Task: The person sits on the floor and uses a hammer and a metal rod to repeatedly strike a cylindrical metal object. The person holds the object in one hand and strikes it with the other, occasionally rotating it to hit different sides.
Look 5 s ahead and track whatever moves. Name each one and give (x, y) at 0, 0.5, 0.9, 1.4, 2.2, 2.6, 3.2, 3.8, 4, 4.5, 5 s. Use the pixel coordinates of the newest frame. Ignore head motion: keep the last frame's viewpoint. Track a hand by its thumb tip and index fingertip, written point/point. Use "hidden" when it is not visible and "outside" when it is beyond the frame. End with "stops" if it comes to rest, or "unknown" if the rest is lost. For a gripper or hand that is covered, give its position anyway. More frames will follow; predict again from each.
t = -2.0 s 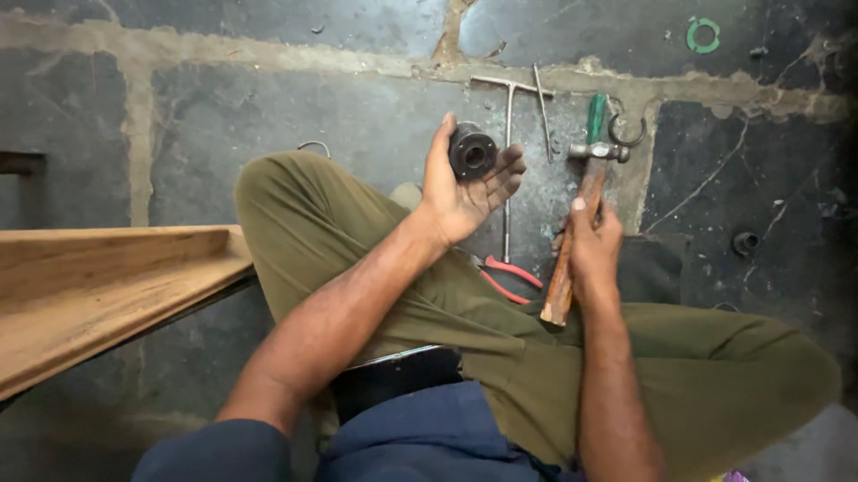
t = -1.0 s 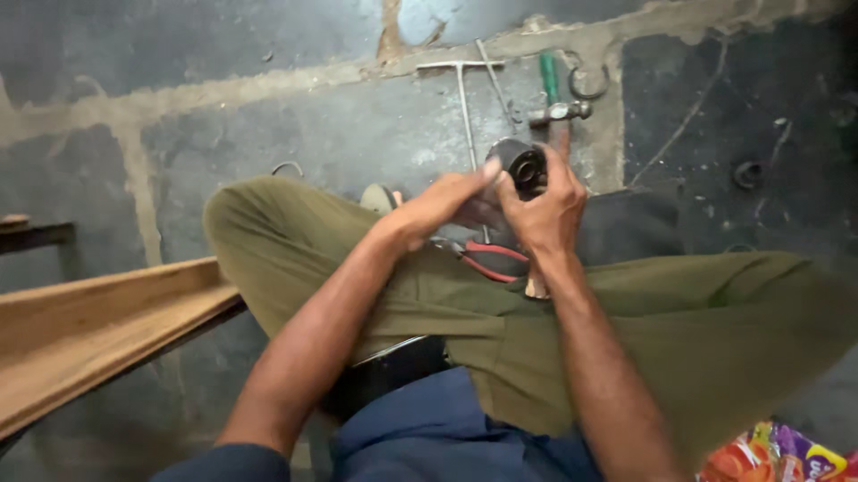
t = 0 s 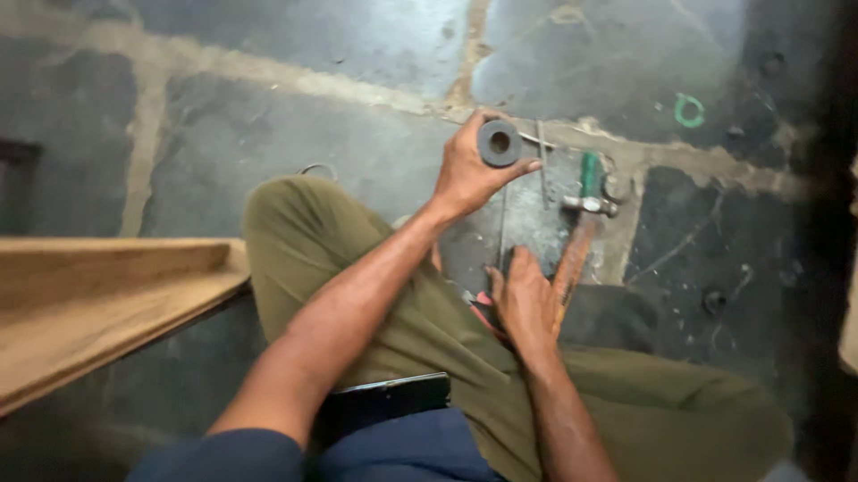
black metal cylinder with silver end: (499, 142) (510, 137) (512, 140) (514, 149) (515, 150) (515, 151) stops
T-shaped metal rod wrench: (504, 214) (546, 205) (565, 227) (584, 241) (586, 247) (616, 256) (798, 265) (739, 293) (558, 250) stops
thin metal screwdriver shaft: (543, 161) (601, 189) (651, 214) (693, 225) stops
left hand: (537, 164)/(507, 126) (536, 156)/(511, 116) (529, 149)/(513, 118) (530, 159)/(521, 127) (532, 164)/(522, 129) (535, 165)/(523, 129) (536, 166)/(519, 129) (534, 165)/(517, 129) (530, 167)/(515, 132) (526, 166)/(512, 134) (527, 173)/(513, 139)
right hand: (495, 266)/(522, 246) (553, 250)/(545, 248) (563, 306)/(587, 276) (582, 325)/(608, 293) (583, 336)/(608, 304) (594, 340)/(625, 310) (643, 391)/(695, 372) (607, 368)/(646, 336) (566, 340)/(581, 300) (565, 342)/(582, 306) (562, 326)/(582, 296)

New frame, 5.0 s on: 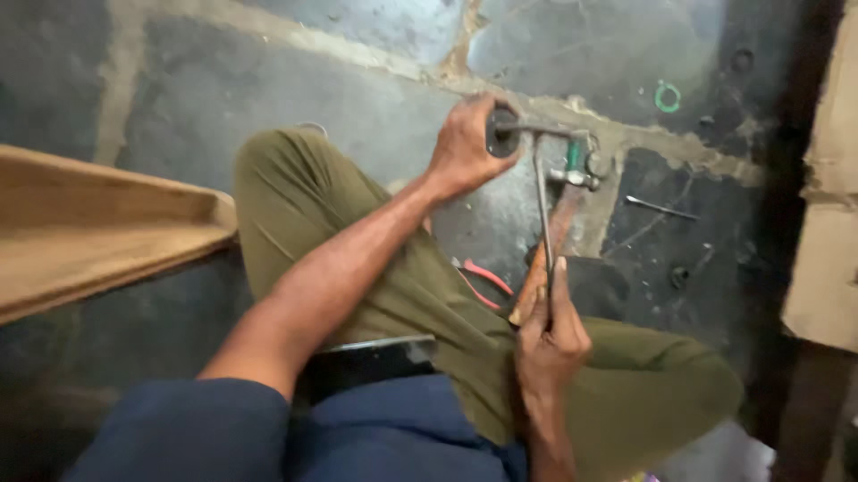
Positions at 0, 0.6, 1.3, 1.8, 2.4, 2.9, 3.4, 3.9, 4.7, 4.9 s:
black metal cylinder with silver end: (501, 131) (462, 116) (470, 100) (467, 128) (499, 147) (493, 150) (493, 156) (491, 149) (493, 145) (494, 133)
T-shaped metal rod wrench: (544, 221) (611, 226) (476, 187) (514, 209) (547, 239) (523, 223) (559, 230) (616, 235) (519, 223) (573, 262)
left hand: (515, 149)/(503, 114) (445, 65)/(488, 104) (449, 41)/(492, 93) (461, 79)/(473, 101) (523, 179)/(510, 129) (515, 171)/(498, 135) (510, 170)/(491, 137) (516, 168)/(493, 134) (523, 161)/(499, 127) (524, 149)/(495, 116)
right hand: (543, 297)/(563, 267) (591, 270)/(566, 265) (472, 241)/(482, 237) (503, 250)/(496, 251) (533, 309)/(549, 277) (520, 291)/(537, 258) (538, 300)/(554, 268) (550, 315)/(564, 291) (519, 295)/(528, 273) (595, 343)/(601, 346)

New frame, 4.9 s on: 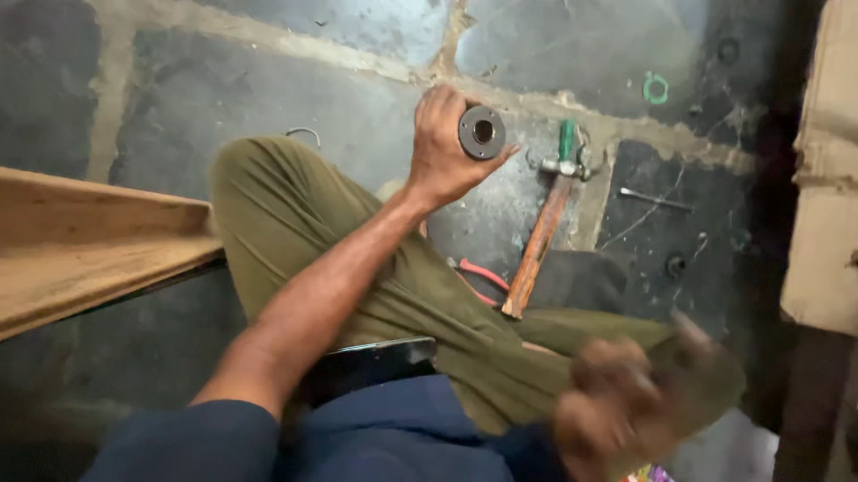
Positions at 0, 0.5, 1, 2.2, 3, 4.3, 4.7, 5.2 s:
black metal cylinder with silver end: (481, 131) (480, 123) (479, 119) (480, 120) (449, 128) (435, 116) (434, 105) (430, 101)
T-shaped metal rod wrench: (566, 257) (788, 405) (547, 207) hidden (617, 182) (599, 176) (512, 201) (553, 202)
left hand: (513, 145)/(482, 113) (513, 140)/(479, 104) (510, 134)/(477, 101) (514, 136)/(481, 97) (424, 88)/(464, 121) (404, 84)/(454, 113) (399, 72)/(450, 97) (394, 71)/(451, 90)
right hand: (592, 337)/(599, 340) (532, 296)/(544, 267) (525, 277)/(541, 240) (566, 292)/(575, 262) (590, 237)/(578, 221) (569, 245)/(571, 223) (519, 285)/(532, 248) (527, 292)/(544, 258)

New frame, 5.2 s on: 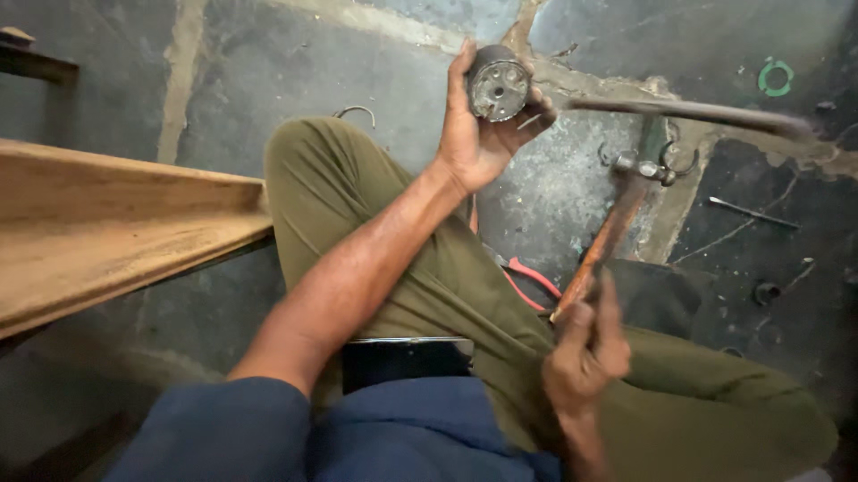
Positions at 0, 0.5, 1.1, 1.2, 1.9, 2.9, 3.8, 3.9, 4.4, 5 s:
black metal cylinder with silver end: (497, 84) (522, 88) (530, 127) (527, 133) (598, 159) (611, 156) stops
T-shaped metal rod wrench: (626, 208) (625, 194) (627, 196) (611, 195) (732, 227) (779, 240) (696, 219) (661, 232) (694, 222) (795, 253)
left hand: (461, 49)/(522, 73) (489, 57)/(532, 78) (526, 157)/(541, 104) (523, 161)/(538, 108) (595, 191)/(605, 133) (608, 187)/(611, 127) stops
right hand: (582, 303)/(607, 269) (591, 285)/(604, 256) (603, 264)/(614, 241) (594, 260)/(605, 235) (682, 305)/(711, 280) (688, 328)/(738, 297) (655, 297)/(685, 264) (645, 292)/(671, 257) (664, 300)/(692, 270) (674, 319)/(693, 283)

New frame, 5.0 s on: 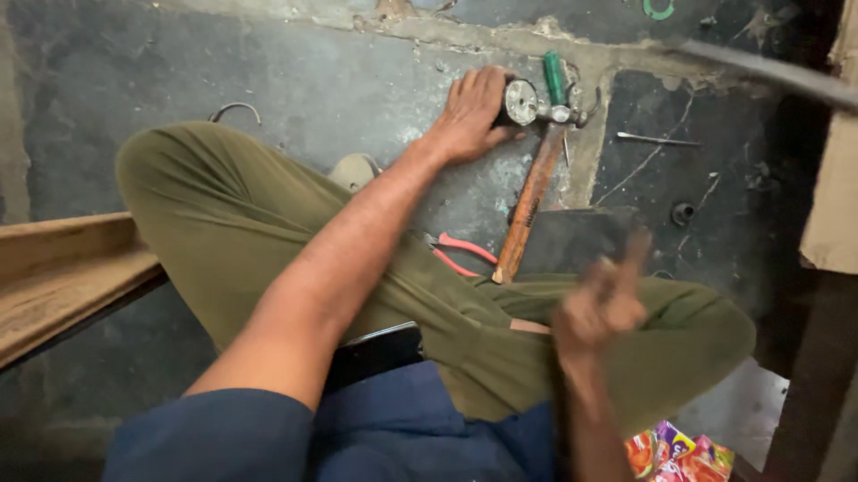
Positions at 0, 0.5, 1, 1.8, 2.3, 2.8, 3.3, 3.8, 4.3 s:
black metal cylinder with silver end: (516, 103) (514, 103) (512, 100) (502, 106) (495, 94) stops
T-shaped metal rod wrench: (690, 174) (558, 176) (580, 166) (569, 157) (553, 152) (548, 134) (634, 117) (685, 127) (540, 131)
left hand: (518, 135)/(512, 76) (517, 134)/(507, 75) (515, 133)/(510, 73) (510, 141)/(499, 74) (504, 129)/(485, 66) (500, 124)/(487, 61) stops
right hand: (597, 259)/(607, 222) (563, 237)/(577, 206) (567, 236)/(581, 212) (553, 227)/(568, 206) (547, 214)/(560, 189) (544, 194)/(562, 164) (572, 212)/(600, 190) (576, 216)/(616, 189) (549, 200)/(572, 169)

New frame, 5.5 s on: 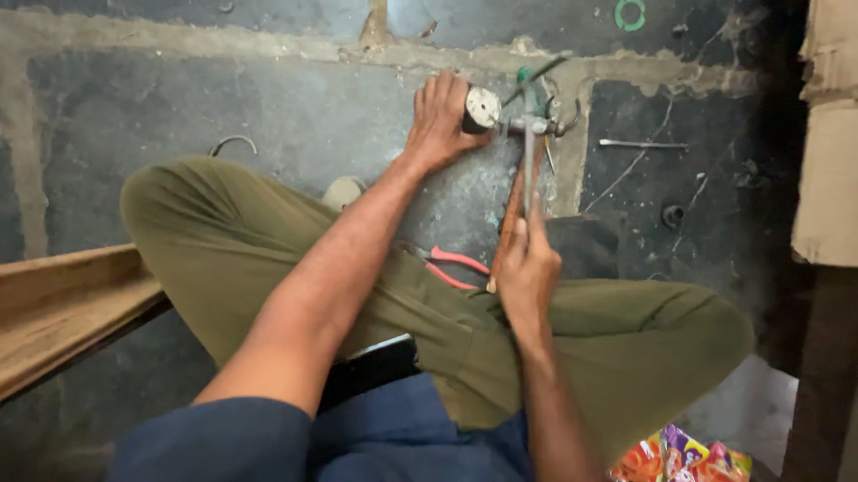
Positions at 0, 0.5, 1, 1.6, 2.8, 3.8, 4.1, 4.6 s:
black metal cylinder with silver end: (480, 110) (479, 109) (478, 110) (478, 109) (466, 105) (466, 101) stops
T-shaped metal rod wrench: (530, 158) (659, 139) (522, 153) (649, 118) (552, 132) (496, 137) (487, 137) (522, 126)
left hand: (485, 138)/(470, 89) (485, 135)/(469, 87) (482, 136)/(468, 90) (483, 133)/(467, 88) (470, 132)/(449, 81) (480, 126)/(449, 83) (482, 125)/(450, 83) (476, 124)/(450, 69)
right hand: (523, 225)/(541, 194) (568, 231)/(595, 207) (530, 218)/(551, 195) (559, 218)/(588, 191) (526, 207)/(543, 184) (504, 203)/(520, 164) (501, 202)/(514, 165) (512, 194)/(527, 162)

